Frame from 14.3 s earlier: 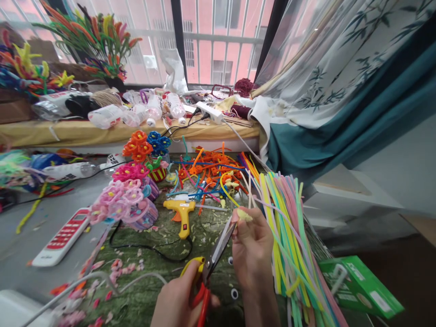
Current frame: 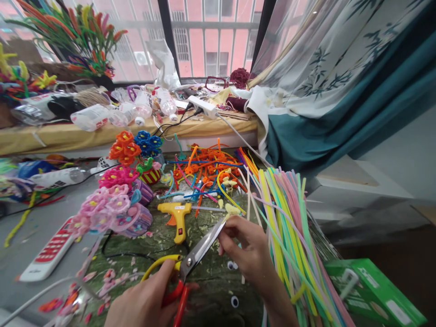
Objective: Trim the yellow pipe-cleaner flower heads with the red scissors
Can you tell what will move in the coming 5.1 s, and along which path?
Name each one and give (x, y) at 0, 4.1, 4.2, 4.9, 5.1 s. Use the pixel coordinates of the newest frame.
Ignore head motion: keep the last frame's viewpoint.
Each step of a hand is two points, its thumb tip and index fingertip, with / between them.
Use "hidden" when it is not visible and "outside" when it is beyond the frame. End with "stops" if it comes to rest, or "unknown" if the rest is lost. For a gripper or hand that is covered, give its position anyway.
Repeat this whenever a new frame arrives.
red and yellow handled scissors: hidden (185, 258) (184, 256) (187, 241) (183, 234)
right hand: (218, 233)/(221, 244) (221, 228)/(226, 236) (220, 230)/(224, 237) (212, 236)/(215, 240) (216, 234)/(213, 239)

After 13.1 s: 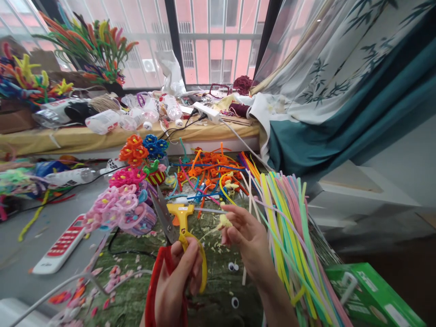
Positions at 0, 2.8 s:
red and yellow handled scissors: (172, 236) (184, 264)
pale yellow pipe-cleaner flower head: (224, 222) (233, 225)
left hand: (204, 241)/(198, 271) (182, 276)/(175, 265)
right hand: (229, 231)/(223, 208) (236, 224)/(227, 223)

